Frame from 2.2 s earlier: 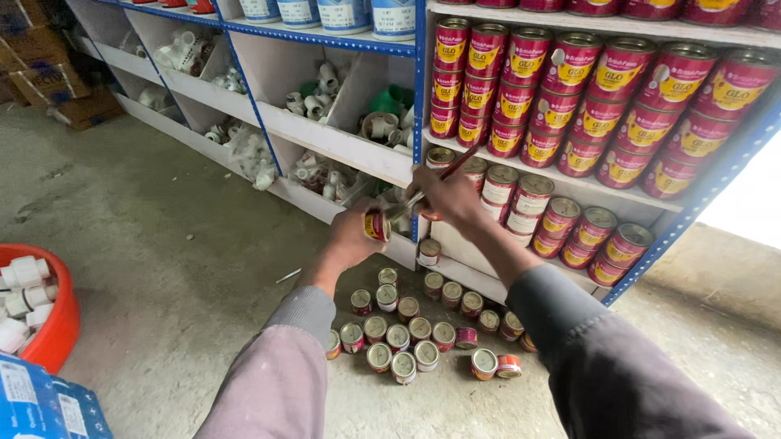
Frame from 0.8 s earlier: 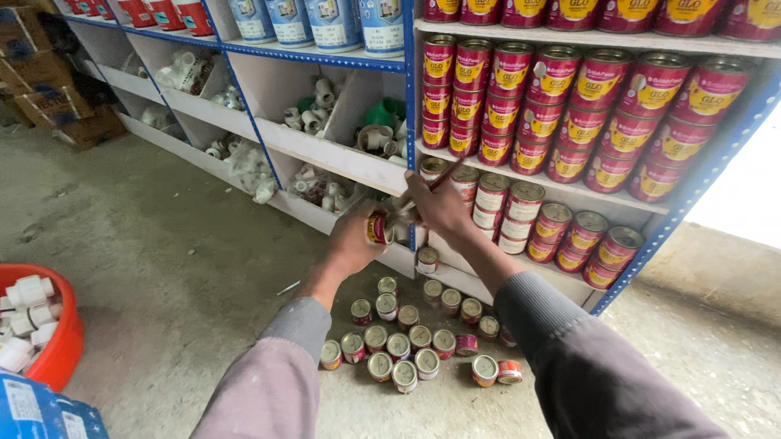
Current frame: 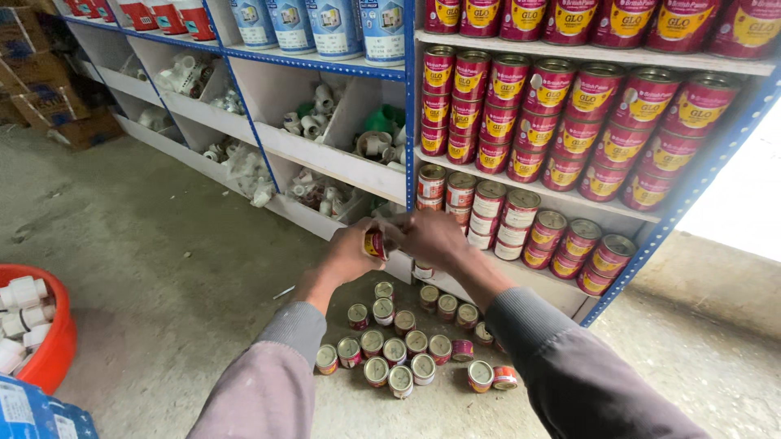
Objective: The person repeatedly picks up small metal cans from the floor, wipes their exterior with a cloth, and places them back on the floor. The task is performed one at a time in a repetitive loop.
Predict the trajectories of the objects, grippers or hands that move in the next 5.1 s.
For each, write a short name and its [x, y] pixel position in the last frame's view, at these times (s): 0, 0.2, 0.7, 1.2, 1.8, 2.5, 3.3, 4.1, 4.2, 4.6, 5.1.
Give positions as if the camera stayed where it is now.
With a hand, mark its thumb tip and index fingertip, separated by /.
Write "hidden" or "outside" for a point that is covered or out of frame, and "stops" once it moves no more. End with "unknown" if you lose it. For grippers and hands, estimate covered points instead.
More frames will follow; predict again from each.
small red and yellow paint can: [376, 243] [374, 239] [371, 228] [373, 227] [381, 226] [377, 222] [380, 227] [381, 222] [380, 218] stops
paintbrush with red-brown handle: [409, 228] [405, 218] [420, 209] [406, 210] [414, 205] [413, 204] [413, 210] [429, 188] [435, 194] [431, 185] [429, 197]
left hand: [384, 260]/[380, 229] [383, 259]/[378, 229] [388, 249]/[378, 217] [391, 251]/[380, 219] [396, 248]/[386, 217] [392, 242]/[380, 211] [380, 238]/[384, 209] [390, 242]/[379, 209] [390, 240]/[379, 208] stops
right hand: [385, 221]/[391, 236] [385, 211]/[393, 235] [403, 189]/[398, 220] [388, 201]/[407, 227] [389, 196]/[409, 222] [391, 196]/[394, 217] [396, 199]/[407, 228] [414, 174]/[404, 194] [423, 179]/[418, 194] [421, 166]/[409, 185] [414, 182]/[407, 206]

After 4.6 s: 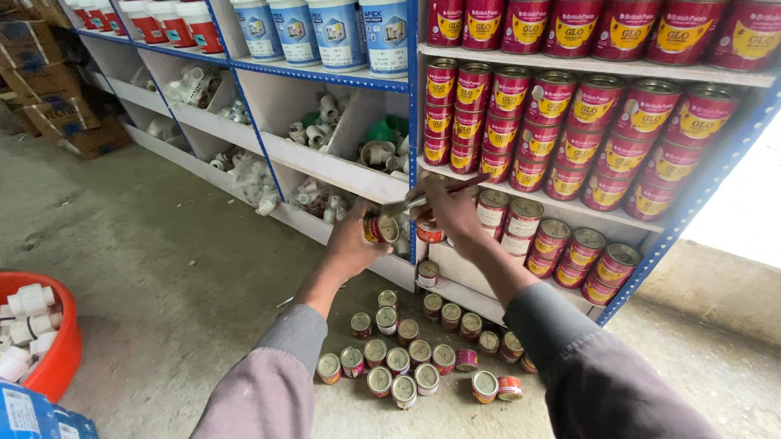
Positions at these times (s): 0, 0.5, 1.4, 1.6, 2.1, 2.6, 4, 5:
small red and yellow paint can: [381, 229] [377, 228] [377, 232] [381, 231] [386, 231] [383, 224] [368, 211] [357, 208]
paintbrush with red-brown handle: [433, 194] [431, 206] [439, 201] [433, 206] [425, 208] [433, 212] [421, 184] [426, 190]
left hand: [389, 248]/[380, 217] [389, 244]/[376, 218] [390, 246]/[383, 218] [393, 246]/[385, 216] [396, 249]/[390, 219] [398, 243]/[389, 213] [365, 200]/[366, 209] [353, 194]/[357, 204]
right hand: [423, 175]/[411, 194] [416, 191]/[409, 215] [424, 192]/[414, 212] [417, 187]/[409, 210] [406, 188]/[412, 215] [418, 208]/[418, 230] [404, 174]/[393, 186] [404, 185]/[390, 207]

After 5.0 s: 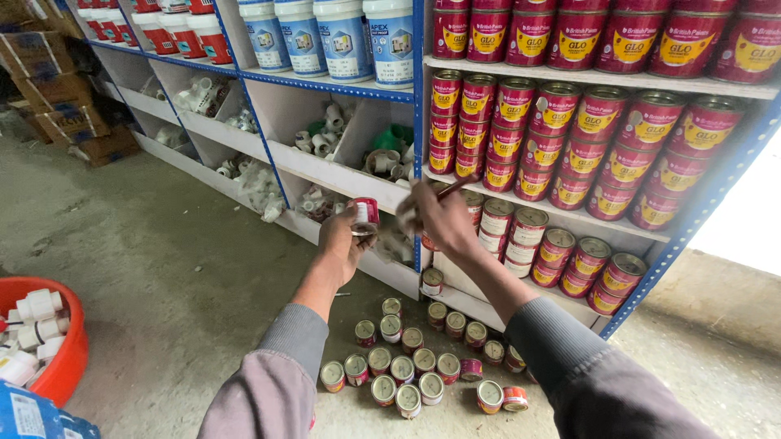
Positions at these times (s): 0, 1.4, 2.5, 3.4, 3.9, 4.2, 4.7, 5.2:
small red and yellow paint can: [364, 216] [362, 218] [362, 226] [361, 220] [363, 221] [363, 220] [349, 215] [284, 321]
paintbrush with red-brown handle: [433, 199] [414, 218] [424, 209] [412, 215] [404, 220] [405, 208] [396, 217] [314, 308]
left hand: [360, 202]/[364, 212] [365, 197]/[360, 213] [348, 197]/[363, 217] [349, 216]/[354, 224] [356, 215]/[361, 223] [347, 208]/[352, 218] [349, 199]/[344, 207] [300, 334]/[285, 308]
right hand: [411, 193]/[397, 216] [399, 208]/[385, 228] [398, 195]/[389, 209] [393, 207]/[381, 204] [387, 222]/[379, 221] [388, 209]/[374, 213] [383, 218]/[380, 208] [305, 312]/[305, 315]

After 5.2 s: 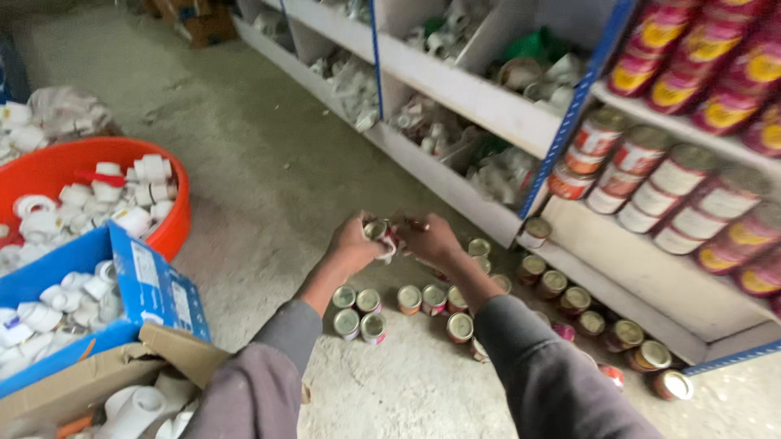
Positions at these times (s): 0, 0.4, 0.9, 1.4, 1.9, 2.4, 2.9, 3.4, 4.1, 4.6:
small red and yellow paint can: [377, 232] [347, 279] [356, 288] [353, 291] [353, 291] hidden hidden hidden hidden hidden
small red and yellow paint can: [409, 299] hidden hidden hidden [415, 299] [441, 216] [518, 160] [516, 167] [531, 167] [528, 170]
paintbrush with red-brown handle: [409, 226] [379, 276] [380, 284] [453, 273] [438, 303] [479, 218] [569, 170] [579, 180] [604, 147] [584, 151]
left hand: [393, 248]/[378, 219] [355, 290]/[342, 270] [358, 294]/[349, 278] [436, 284]/[441, 267] [407, 312]/[408, 300] [456, 238]/[441, 213] [520, 183]/[517, 155] [520, 188]/[521, 149] [522, 185]/[531, 147] [521, 182]/[528, 152]
right hand: [401, 228]/[398, 231] [369, 285]/[367, 270] [372, 288]/[370, 281] [456, 273]/[447, 268] [437, 312]/[439, 316] [463, 231]/[459, 222] [589, 137]/[567, 153] [589, 149]/[570, 171] [590, 133]/[582, 167] [578, 129]/[561, 166]

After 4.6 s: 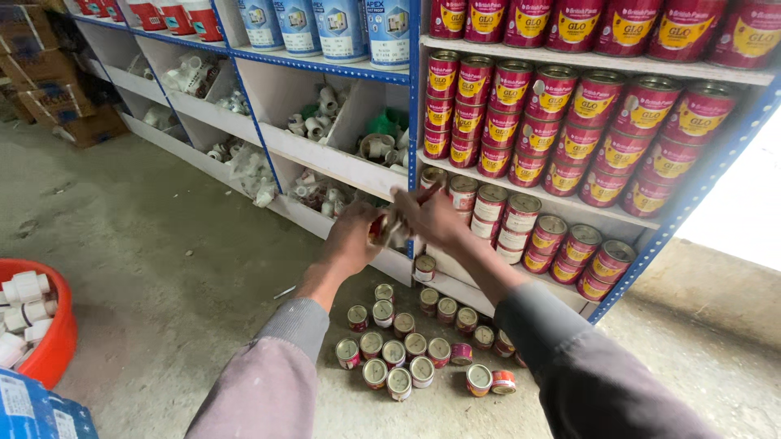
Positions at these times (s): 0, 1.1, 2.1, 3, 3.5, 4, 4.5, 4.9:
small red and yellow paint can: [379, 229] [377, 229] [374, 222] [370, 219] [379, 215] [373, 214] [373, 214] [366, 206]
paintbrush with red-brown handle: [409, 210] [408, 208] [419, 205] [420, 204] [427, 193] [427, 197] [433, 178] [432, 194]
left hand: [383, 238]/[383, 213] [372, 240]/[377, 210] [386, 236]/[377, 206] [382, 236]/[366, 199] [390, 235]/[375, 202] [380, 233]/[368, 200] [385, 231]/[371, 201] [383, 221]/[365, 196]
right hand: [398, 195]/[397, 223] [392, 197]/[406, 230] [415, 182]/[407, 196] [404, 193]/[402, 216] [414, 173]/[412, 199] [420, 183]/[413, 193] [419, 165]/[414, 183] [427, 171]/[418, 197]

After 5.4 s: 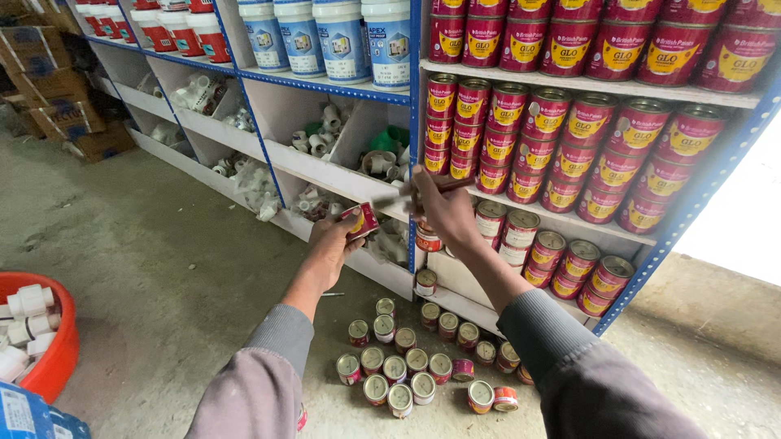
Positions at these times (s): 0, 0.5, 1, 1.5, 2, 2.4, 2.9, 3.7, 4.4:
paintbrush with red-brown handle: [423, 191] [412, 203] [400, 225] [405, 219] [412, 203] [416, 208] [410, 213] [409, 215] [403, 221]
left hand: [362, 210]/[357, 215] [343, 207]/[353, 216] [350, 207]/[357, 217] [341, 206]/[347, 218] [341, 202]/[348, 214] [352, 205]/[354, 219] [350, 202]/[353, 216] [348, 204]/[348, 219] [336, 212]/[344, 223]
right hand: [410, 184]/[400, 204] [406, 179]/[394, 198] [389, 202]/[389, 221] [401, 196]/[390, 221] [408, 182]/[394, 202] [410, 186]/[396, 209] [393, 194]/[380, 207] [397, 196]/[385, 210] [397, 201]/[380, 212]

